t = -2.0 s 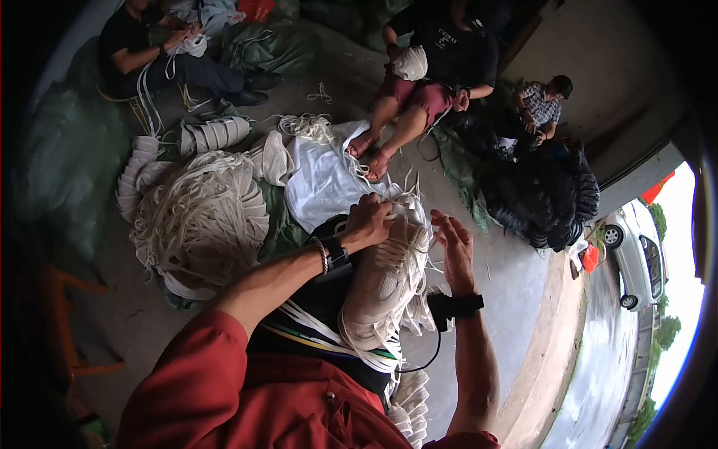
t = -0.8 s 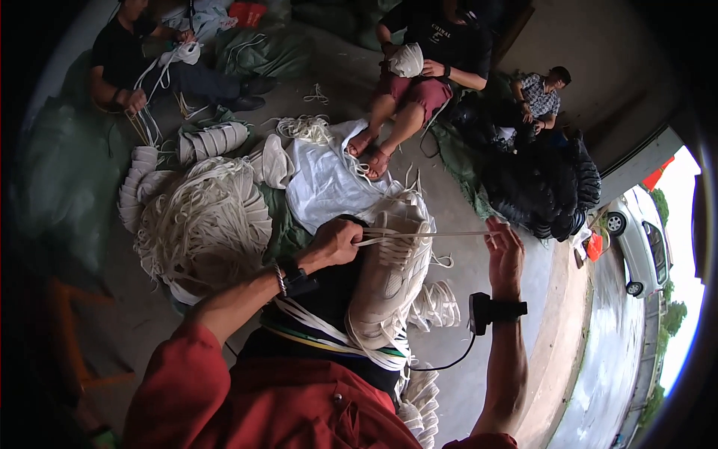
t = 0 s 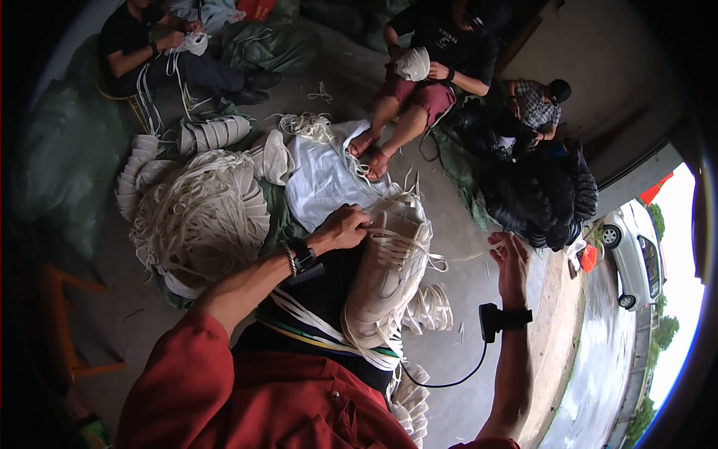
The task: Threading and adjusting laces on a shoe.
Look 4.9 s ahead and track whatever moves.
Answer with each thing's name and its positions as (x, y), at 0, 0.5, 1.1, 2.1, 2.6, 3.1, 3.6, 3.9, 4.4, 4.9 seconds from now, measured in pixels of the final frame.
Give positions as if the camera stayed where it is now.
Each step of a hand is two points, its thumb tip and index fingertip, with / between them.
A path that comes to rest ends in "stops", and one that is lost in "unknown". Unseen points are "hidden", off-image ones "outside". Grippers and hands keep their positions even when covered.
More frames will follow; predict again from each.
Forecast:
flat white shoelace: (404, 244) (387, 234) (399, 242) (404, 237) (398, 240) (367, 235) (349, 243) (363, 240) (377, 241) (379, 238)
left hand: (362, 229)/(362, 226) (352, 214)/(349, 212) (362, 219)/(381, 204) (317, 204)/(320, 201) (359, 210)/(368, 226) (266, 199)/(268, 202) (211, 227)/(214, 229) (297, 217)/(302, 220) (368, 232)/(364, 241) (371, 232)/(369, 233)
right hand: (511, 234)/(499, 234) (418, 225)/(412, 231) (475, 220)/(462, 221) (569, 278)/(567, 273) (493, 268)/(489, 270) (423, 243)/(418, 250) (419, 237)/(424, 240) (414, 219)/(415, 217) (388, 228)/(388, 225) (388, 228)/(386, 225)

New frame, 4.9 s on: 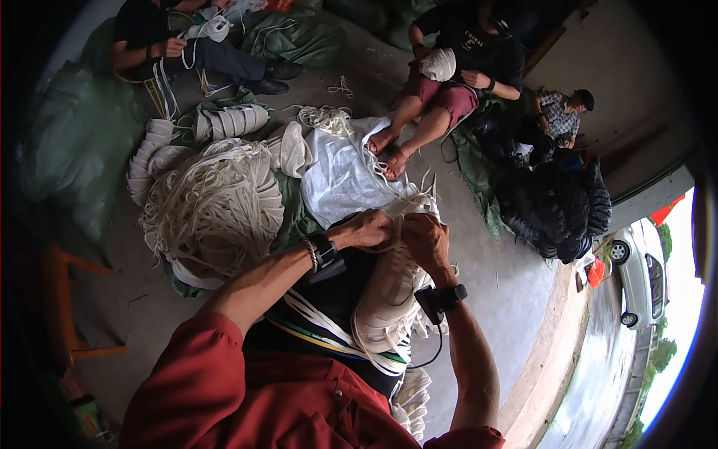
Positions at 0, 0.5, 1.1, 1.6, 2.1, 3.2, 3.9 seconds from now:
flat white shoelace: (396, 241) (397, 245) (411, 241) (429, 252) (426, 249) (400, 233) (412, 237)
left hand: (388, 235)/(385, 235) (386, 230)/(387, 227) (385, 226)/(399, 221) (439, 246)/(430, 250) (431, 250)/(424, 254) (324, 187)/(318, 191) (355, 176)/(361, 180)
right hand: (406, 232)/(404, 229) (405, 232)/(402, 229) (438, 226)/(440, 224) (446, 245)/(445, 233) (436, 251)/(435, 238) (436, 236)/(432, 230) (461, 220)/(449, 223)

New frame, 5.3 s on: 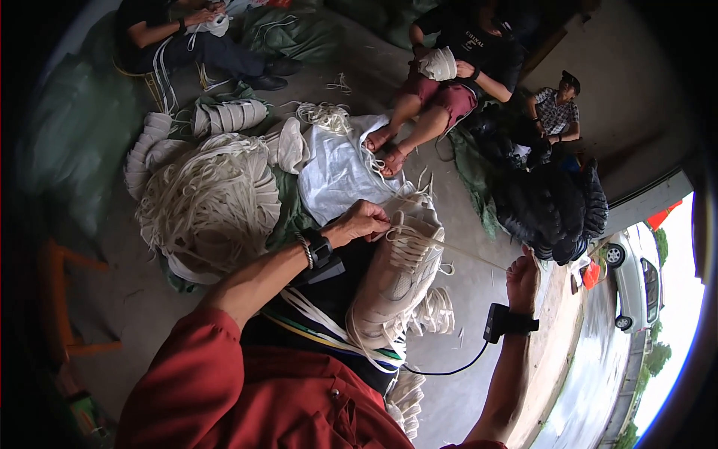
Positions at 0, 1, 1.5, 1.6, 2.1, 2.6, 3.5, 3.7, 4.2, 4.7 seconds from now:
flat white shoelace: (421, 240) (413, 242) (401, 243) (402, 245) (408, 237) (419, 241) (415, 249) stops
left hand: (389, 226)/(388, 229) (392, 220)/(387, 221) (393, 220)/(387, 220) (397, 218)/(390, 216) (380, 208)/(387, 198) (399, 207)/(404, 207) (417, 220)/(422, 223) (419, 226)/(423, 230) (421, 230)/(428, 233) (421, 231)/(429, 231)
right hand: (532, 250)/(525, 246) (490, 236)/(487, 236) (404, 223)/(406, 223) (404, 223)/(406, 226) (453, 221)/(454, 220) (490, 246)/(493, 248) (443, 243)/(436, 247) (438, 241)/(435, 247) (434, 240)/(438, 247) (437, 239)/(438, 237)

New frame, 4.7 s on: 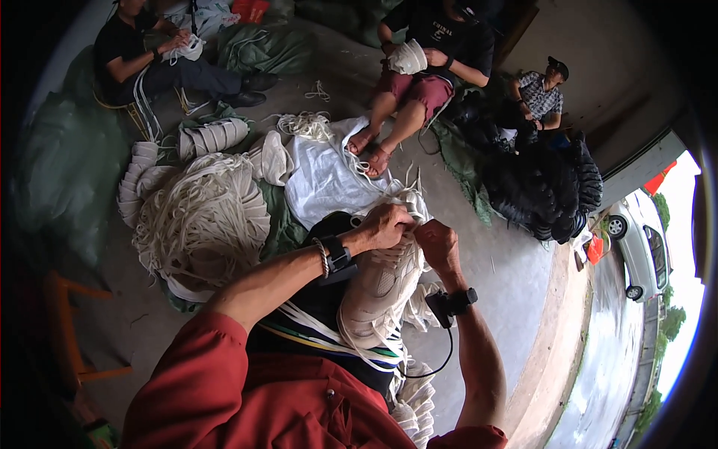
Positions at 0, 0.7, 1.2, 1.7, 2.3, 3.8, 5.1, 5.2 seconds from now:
cream sneaker upper: (380, 281) (381, 280) (381, 280) (380, 279) (381, 281) (388, 275) (441, 341) (428, 348)
flat white shoelace: (398, 247) (395, 242) (388, 238) (390, 237) (389, 238) (398, 233) (456, 339) (445, 345)
left hand: (403, 225)/(411, 224) (390, 209)/(389, 206) (356, 233)/(350, 239) (361, 223)/(354, 225) (358, 231)/(356, 238) (354, 234)/(354, 240) (378, 261)/(371, 247) (381, 288)/(364, 256)
right hand: (420, 231)/(421, 229) (417, 235)/(417, 228) (420, 249)/(421, 250) (413, 254)/(416, 247) (416, 243)/(417, 255) (427, 218)/(420, 210) (469, 350)/(469, 353) (458, 348)/(458, 348)

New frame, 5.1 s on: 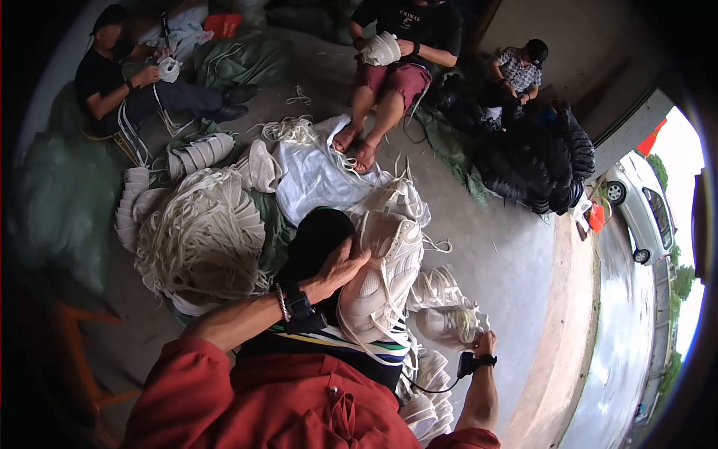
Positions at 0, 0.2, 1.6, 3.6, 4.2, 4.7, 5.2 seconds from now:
cream sneaker upper: (449, 327) (437, 336) hidden hidden hidden hidden hidden
flat white shoelace: (388, 269) (388, 269) (357, 280) (370, 287) (357, 243) (420, 259) (418, 260)
left hand: (368, 251)/(362, 238) (375, 278)/(355, 249) (359, 269)/(367, 280) (356, 247)/(350, 278) (186, 178)/(204, 175) (345, 231)/(362, 242) (348, 229)/(360, 240)
right hand: (478, 333)/(479, 336) (467, 332)/(467, 332) (386, 218)/(394, 202) (393, 320)/(381, 322) (493, 229)/(490, 220) (562, 262)/(561, 257) (577, 276)/(577, 267)

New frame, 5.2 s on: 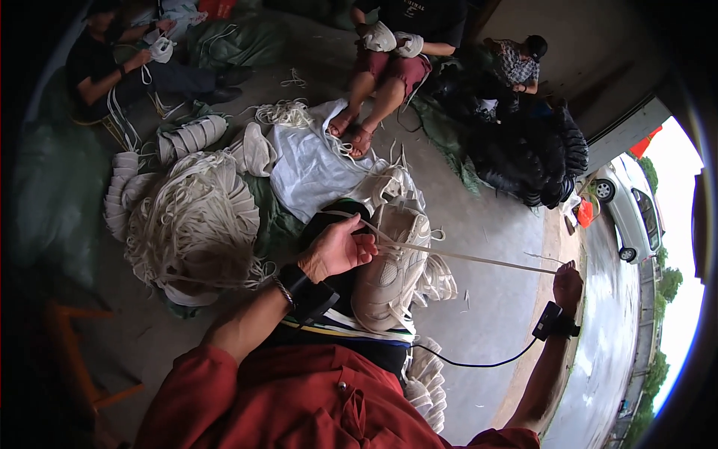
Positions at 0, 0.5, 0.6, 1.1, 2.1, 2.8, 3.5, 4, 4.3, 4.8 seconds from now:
cream sneaker upper: (389, 267) (389, 267) (389, 267) (389, 267) (393, 277) (390, 279) (382, 278) (380, 279) (382, 269) (393, 267)
flat white shoelace: (421, 249) (389, 246) (377, 245) (381, 251) (367, 260) (371, 260) (353, 263) (351, 264) (381, 237) (407, 280)
left hand: (356, 217)/(366, 229) (185, 200)/(185, 205) (161, 213)/(160, 217) (148, 254)/(150, 257) (370, 238)/(371, 245) (375, 236)/(372, 238) (356, 234)/(371, 225) (360, 236)/(367, 228) (364, 241)/(368, 230) (407, 283)/(399, 285)
right hand: (570, 270)/(571, 261) (589, 316)/(590, 311) (586, 329)/(588, 324) (560, 354)/(562, 351) (399, 226)/(399, 219) (393, 235)/(392, 225) (377, 238)/(376, 230) (371, 237)/(371, 229) (406, 221)/(406, 215) (413, 253)/(411, 249)

